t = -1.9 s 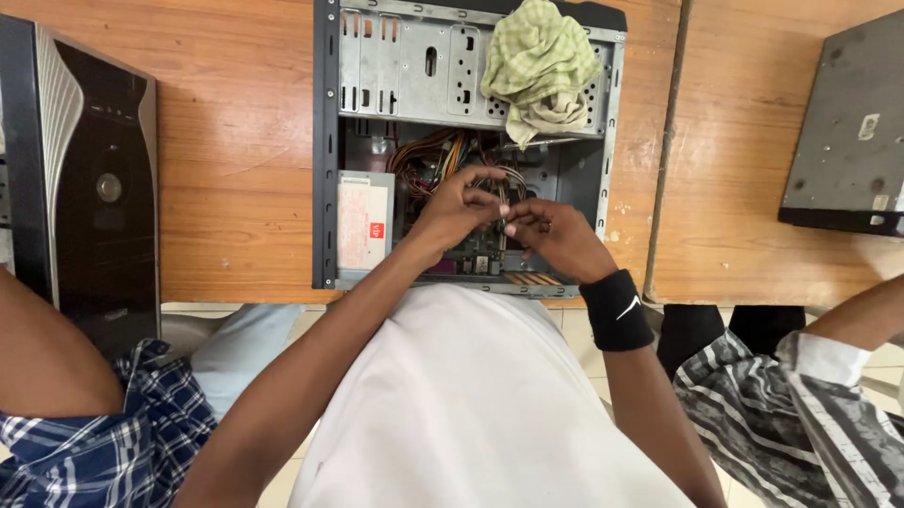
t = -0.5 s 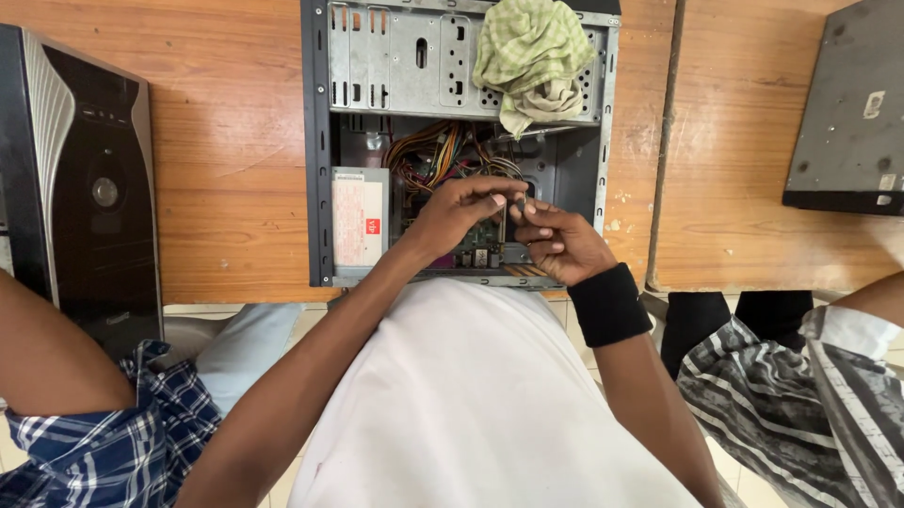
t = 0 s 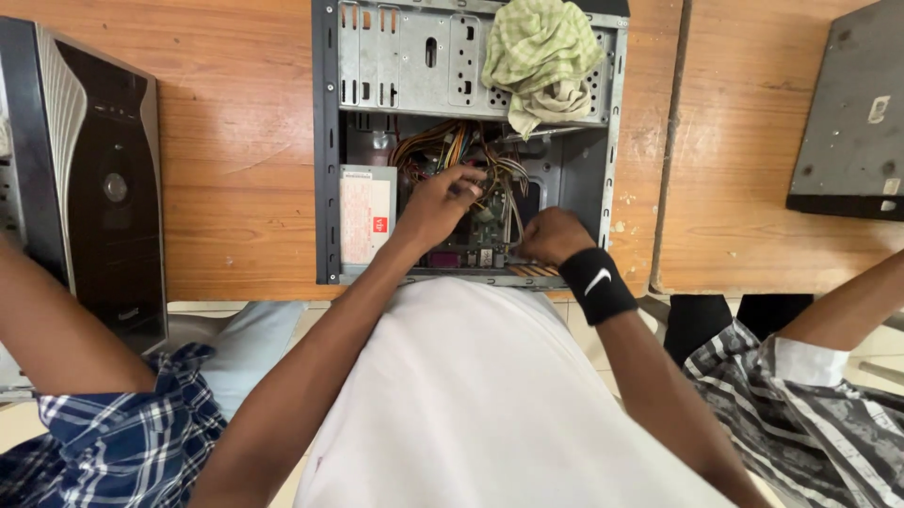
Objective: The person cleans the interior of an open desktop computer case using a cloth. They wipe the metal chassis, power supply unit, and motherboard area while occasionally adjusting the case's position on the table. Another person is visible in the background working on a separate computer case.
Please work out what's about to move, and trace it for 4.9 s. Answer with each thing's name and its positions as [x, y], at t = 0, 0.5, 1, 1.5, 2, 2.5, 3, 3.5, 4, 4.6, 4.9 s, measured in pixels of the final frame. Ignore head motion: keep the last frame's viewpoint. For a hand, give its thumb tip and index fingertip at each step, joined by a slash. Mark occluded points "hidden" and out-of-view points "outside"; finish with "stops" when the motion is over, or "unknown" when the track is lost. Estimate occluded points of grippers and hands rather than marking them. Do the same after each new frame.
thin wire lead with small connector: [516, 219] [513, 216] [511, 214] [510, 212] [507, 212] [504, 213] [505, 212] [502, 212] stops
right hand: [517, 251]/[528, 248] [514, 247]/[531, 247] [511, 246]/[526, 250] [510, 242]/[520, 251] [505, 243]/[512, 250] stops

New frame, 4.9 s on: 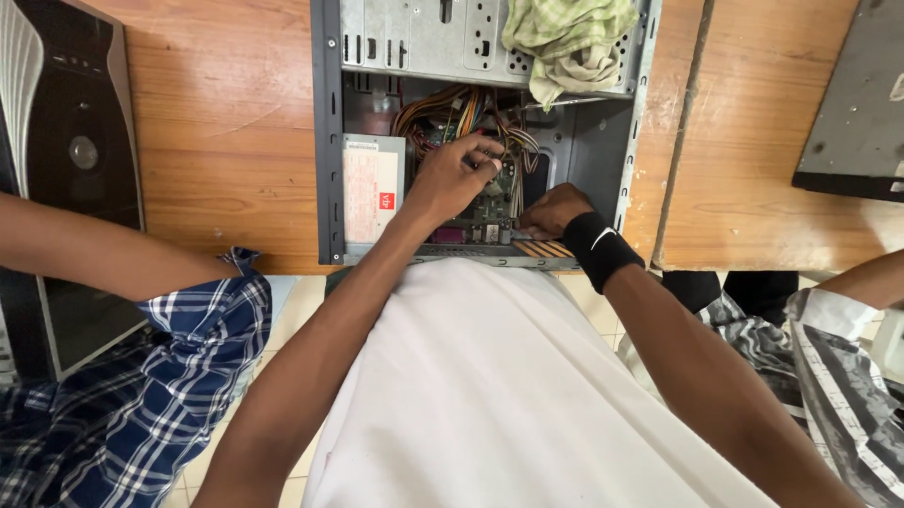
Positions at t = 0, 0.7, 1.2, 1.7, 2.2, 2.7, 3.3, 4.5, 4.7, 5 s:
green checked cloth: [568, 38] [568, 38] [568, 38] [568, 38] [543, 3] [487, 158] [497, 180] [502, 172] [504, 160] [491, 183]
left hand: [496, 168]/[499, 151] [497, 169]/[500, 152] [496, 171]/[498, 156] [493, 157]/[502, 141] [488, 189]/[506, 163] [454, 169]/[471, 135] [472, 174]/[511, 126] [479, 121]/[482, 88] [486, 109]/[487, 74] [465, 162]/[485, 97]
right hand: [520, 221]/[524, 224] [507, 221]/[520, 242] [532, 253]/[527, 241] [523, 216]/[548, 235] [517, 45]/outside [505, 184]/[489, 150] [509, 200]/[508, 165] [516, 176]/[509, 154] [500, 156]/[505, 137] [504, 191]/[503, 177]

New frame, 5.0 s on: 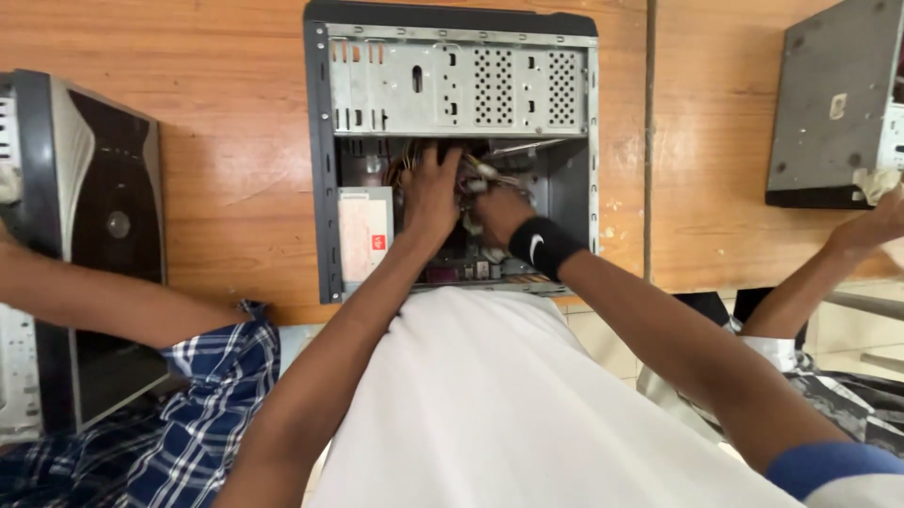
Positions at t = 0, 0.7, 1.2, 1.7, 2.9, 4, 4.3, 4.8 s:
green checked cloth: [476, 222] [480, 219] [475, 213] [450, 216] [423, 262] [456, 258] [495, 228] [461, 260]
bundle of multicoloured power cables: [429, 162] [432, 153] [447, 157] [443, 162] stops
left hand: [448, 204]/[458, 146] [459, 198]/[456, 145] [443, 151]/[449, 130] [425, 150]/[426, 146] [416, 148]/[415, 146] stops
right hand: [488, 226]/[486, 215] [484, 241]/[495, 226] [487, 174]/[473, 180] [447, 228]/[444, 209] [426, 276]/[427, 261] [491, 263]/[493, 251] [519, 238]/[517, 218] [490, 266]/[476, 258]

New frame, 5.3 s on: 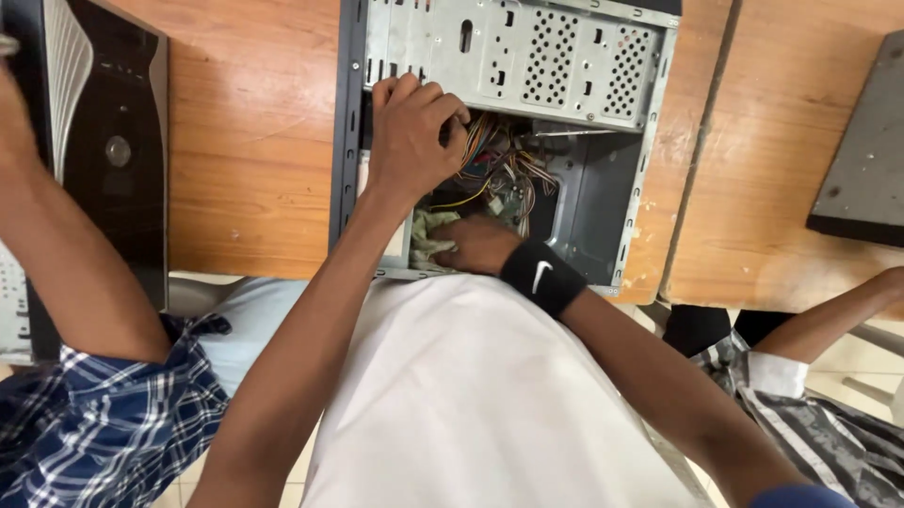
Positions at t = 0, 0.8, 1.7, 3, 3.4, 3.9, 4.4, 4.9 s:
green checked cloth: [432, 237] [436, 245] [468, 245] [531, 231] [562, 248] [606, 179] [604, 171] [573, 183]
bundle of multicoloured power cables: [482, 141] [483, 147] [488, 132] [498, 146] [489, 144] [469, 158] [459, 152] [452, 155]
left hand: [456, 123]/[458, 123] [460, 128]/[461, 127] [461, 138]/[464, 134] [480, 143]/[485, 142] [566, 221]/[571, 228] [557, 149]/[531, 127] [507, 159]/[516, 124] [527, 166]/[523, 123]
right hand: [445, 259]/[437, 237] [449, 267]/[454, 246] [476, 252]/[489, 251] [545, 241]/[546, 245] [596, 241]/[594, 240] [614, 199]/[635, 167] [601, 206]/[610, 169] [566, 215]/[575, 188]

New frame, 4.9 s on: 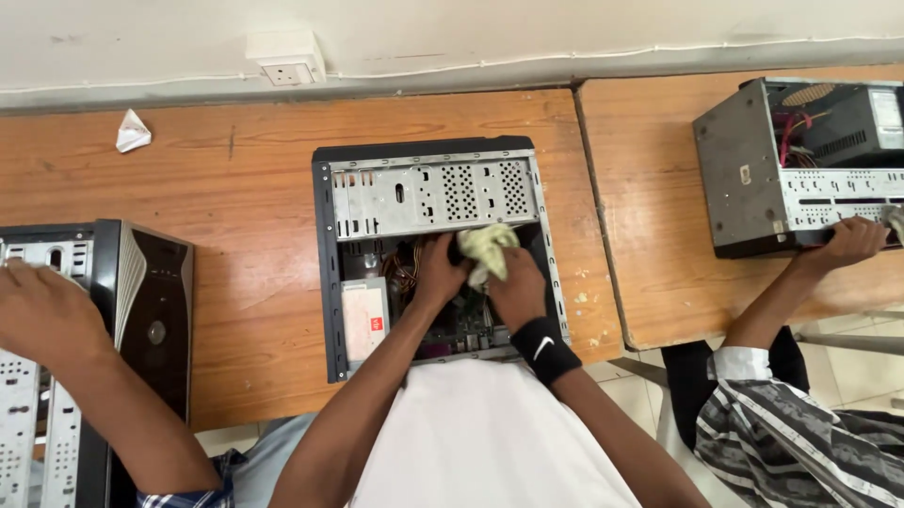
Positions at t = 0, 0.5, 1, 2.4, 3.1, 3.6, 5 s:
green checked cloth: [487, 251] [497, 252] [485, 257] [466, 252] [486, 253] [481, 252] [483, 239]
left hand: [465, 257]/[452, 230] [466, 243]/[460, 226] [460, 242]/[459, 225] [458, 233]/[462, 248] [456, 231]/[457, 242] [458, 236]/[453, 247] [447, 242]/[455, 246]
right hand: [492, 274]/[490, 253] [507, 270]/[515, 247] [496, 273]/[498, 254] [468, 251]/[461, 246] [514, 235]/[510, 234] [500, 238]/[493, 237] [470, 239]/[485, 220]

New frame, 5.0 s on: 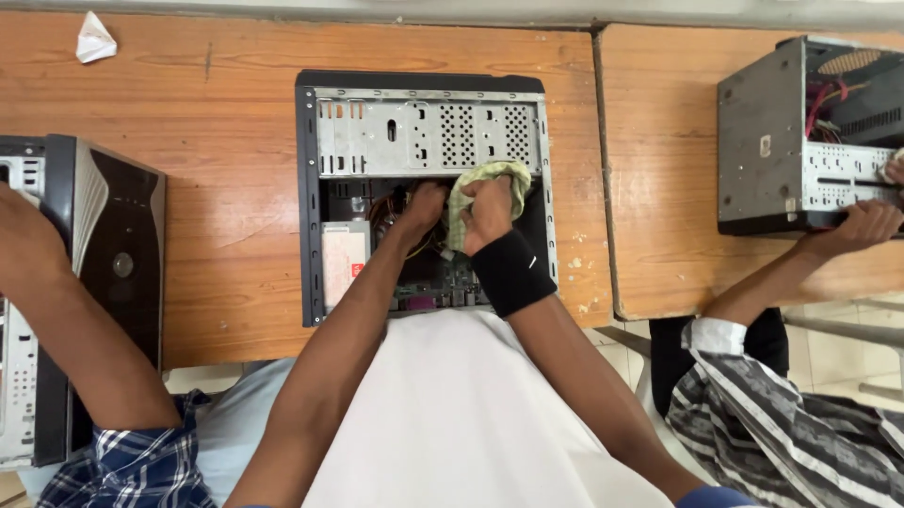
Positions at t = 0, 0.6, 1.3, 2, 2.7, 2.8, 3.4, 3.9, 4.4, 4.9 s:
green checked cloth: [483, 190] [479, 217] [472, 221] [482, 213] [489, 216] [480, 215] [446, 230] [492, 210] [490, 206] [493, 202]
bundle of multicoloured power cables: [397, 213] [397, 214] [397, 216] [395, 212] [400, 213] [399, 211] [392, 209] [407, 188] [408, 200] [409, 198]
left hand: [444, 192]/[452, 198] [441, 201]/[444, 194] [446, 195]/[446, 205] [442, 186]/[445, 197] [451, 191]/[441, 200] [454, 188]/[446, 200] [436, 186]/[435, 200] [446, 216]/[440, 205] [464, 233]/[462, 211] [440, 235]/[446, 227]
right hand: [469, 188]/[486, 170] [509, 194]/[507, 192] [497, 208]/[491, 205] [503, 215]/[503, 206] [503, 213]/[500, 212] [497, 211]/[491, 207] [453, 223]/[456, 209] [487, 253]/[495, 218] [468, 250]/[482, 212] [488, 239]/[487, 203]

